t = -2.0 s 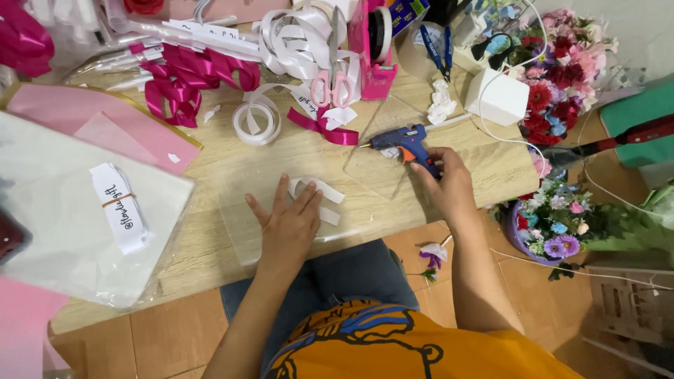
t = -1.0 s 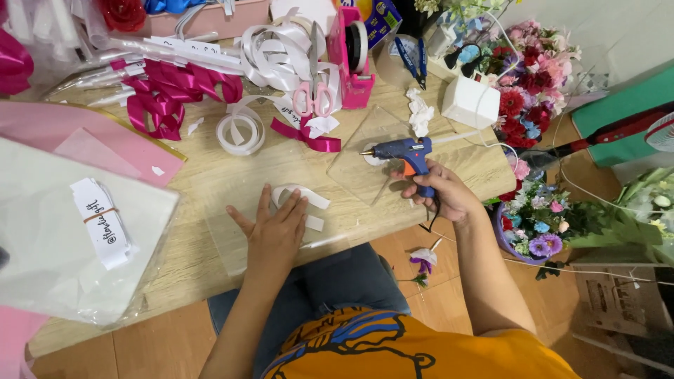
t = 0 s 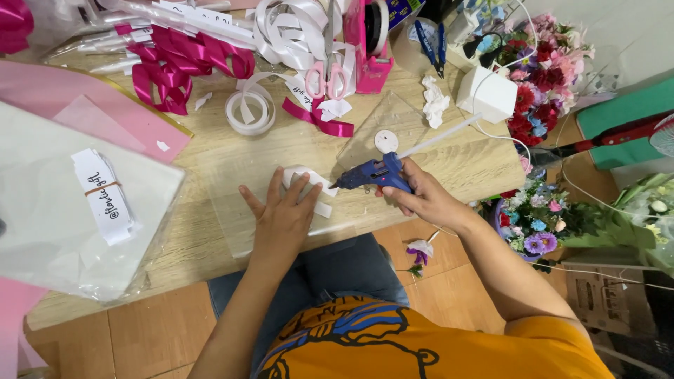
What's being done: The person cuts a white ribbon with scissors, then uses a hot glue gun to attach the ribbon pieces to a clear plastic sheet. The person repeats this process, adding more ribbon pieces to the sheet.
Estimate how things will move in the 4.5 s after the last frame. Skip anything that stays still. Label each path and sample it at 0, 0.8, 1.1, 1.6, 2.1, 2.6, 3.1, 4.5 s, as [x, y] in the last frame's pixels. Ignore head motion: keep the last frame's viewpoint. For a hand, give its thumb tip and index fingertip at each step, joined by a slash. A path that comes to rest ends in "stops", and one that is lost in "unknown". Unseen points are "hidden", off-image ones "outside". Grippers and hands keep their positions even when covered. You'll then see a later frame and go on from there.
blue hot glue gun: [377, 174] [363, 187] [357, 188] [371, 192] [368, 194] [346, 213] [406, 156] [408, 137]
right hand: [385, 191]/[382, 176] [372, 202]/[383, 186] [367, 201]/[369, 182] [380, 207]/[379, 189] [378, 210]/[380, 195] [361, 225]/[361, 205] [412, 182]/[413, 159] [329, 222]/[332, 221]

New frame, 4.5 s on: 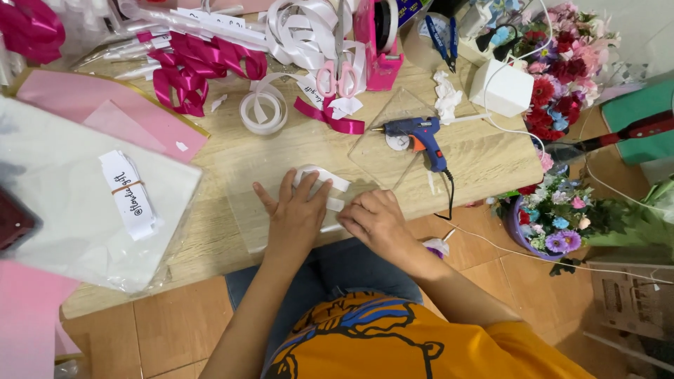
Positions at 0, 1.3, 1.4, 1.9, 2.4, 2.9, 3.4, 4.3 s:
short white ribbon piece: [319, 174] [318, 174] [319, 174] [322, 178] [316, 206] [297, 210] [302, 205] [308, 216]
left hand: [325, 199]/[330, 186] [323, 203]/[326, 185] [324, 202]/[325, 185] [321, 200]/[315, 184] [304, 194]/[298, 190] [285, 186]/[297, 182] [294, 190]/[300, 188] [300, 207]/[303, 206]
right hand: [341, 217]/[343, 216] [333, 228]/[332, 218] [336, 226]/[333, 217] [337, 217]/[344, 214] [340, 213]/[348, 211] [339, 216]/[334, 210] [325, 207]/[334, 208] [323, 232]/[326, 227]

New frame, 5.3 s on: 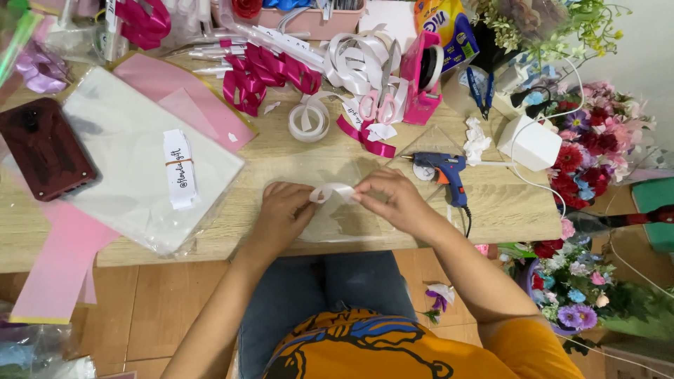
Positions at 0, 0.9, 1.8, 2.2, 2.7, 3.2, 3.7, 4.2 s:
short white ribbon piece: [333, 191] [291, 118] [288, 124] stops
left hand: [314, 202]/[320, 198] [279, 153]/[268, 129] [284, 154]/[286, 142] [287, 155]/[288, 141] [286, 151]/[288, 141] [284, 159]/[285, 145] stops
right hand: [353, 201]/[352, 198] [315, 132]/[312, 127] [309, 143]/[310, 131] [308, 146]/[309, 138] [307, 152]/[304, 142] stops

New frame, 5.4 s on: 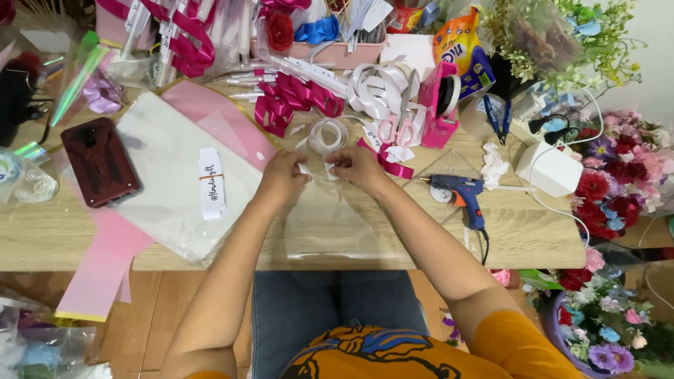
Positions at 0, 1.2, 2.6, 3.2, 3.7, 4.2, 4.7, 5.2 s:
short white ribbon piece: [314, 145] [317, 139] [326, 139] [319, 145] [288, 234] [337, 171] [335, 141] [335, 141]
clear plastic sheet: [336, 217] [336, 217] [336, 211] [337, 225] [358, 265] [374, 253] [343, 239] [347, 211]
left hand: [307, 178]/[304, 161] [328, 198]/[319, 178] [316, 206]/[308, 190] [316, 280]/[317, 285] [390, 296]/[391, 289] [355, 262]/[344, 222] [314, 235]/[311, 199] [328, 249]/[321, 213]
right hand: [333, 173]/[329, 161] [342, 191]/[334, 171] [351, 233]/[349, 217] [357, 235]/[353, 217] [339, 264]/[338, 219] [397, 187]/[390, 176] [384, 230]/[371, 202] [412, 180]/[408, 163]

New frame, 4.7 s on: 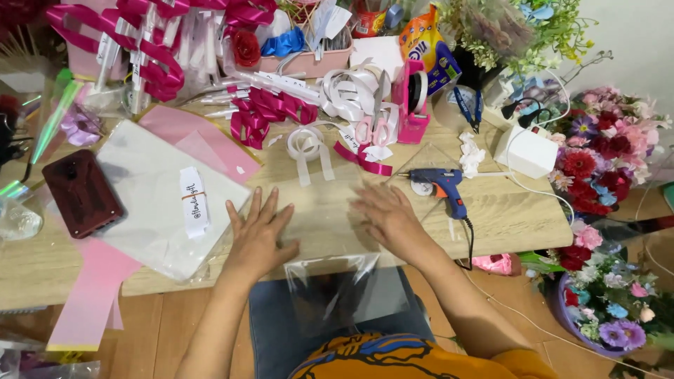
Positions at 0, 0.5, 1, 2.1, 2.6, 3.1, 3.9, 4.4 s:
clear plastic sheet: [326, 244] [326, 213] stops
long tangled white ribbon: [351, 95] [351, 95] [351, 95] [350, 93] [359, 82] [368, 79] [352, 88] [355, 98]
left hand: [298, 243]/[292, 209] [312, 256]/[303, 221] [298, 250]/[300, 239] [284, 247]/[289, 241] [281, 249]/[287, 242] [283, 253]/[286, 247] stops
right hand: [366, 231]/[350, 205] [386, 179]/[380, 163] [344, 138]/[347, 131] [364, 122]/[365, 105] [421, 41]/[417, 44] outside [362, 74]/[357, 74] [373, 80]/[369, 59]

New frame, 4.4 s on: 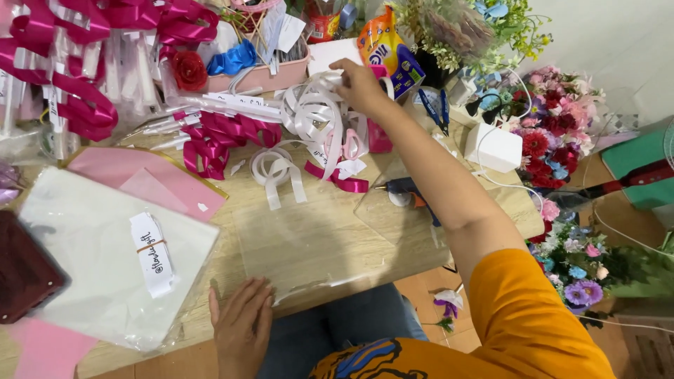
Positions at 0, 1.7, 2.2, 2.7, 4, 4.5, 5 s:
short white ribbon piece: hidden hidden hidden hidden [324, 259] [334, 249] [317, 233]
left hand: [267, 300]/[272, 289] [275, 306]/[280, 296] [282, 299]/[286, 290] [273, 300]/[277, 288] [328, 265]/[318, 250] [313, 261]/[319, 252] [304, 249]/[295, 226]
right hand: [338, 91]/[331, 69] outside/[432, 5] outside [291, 144]/[287, 139] [326, 255]/[328, 254] [354, 249]/[352, 249] [339, 238]/[337, 222]

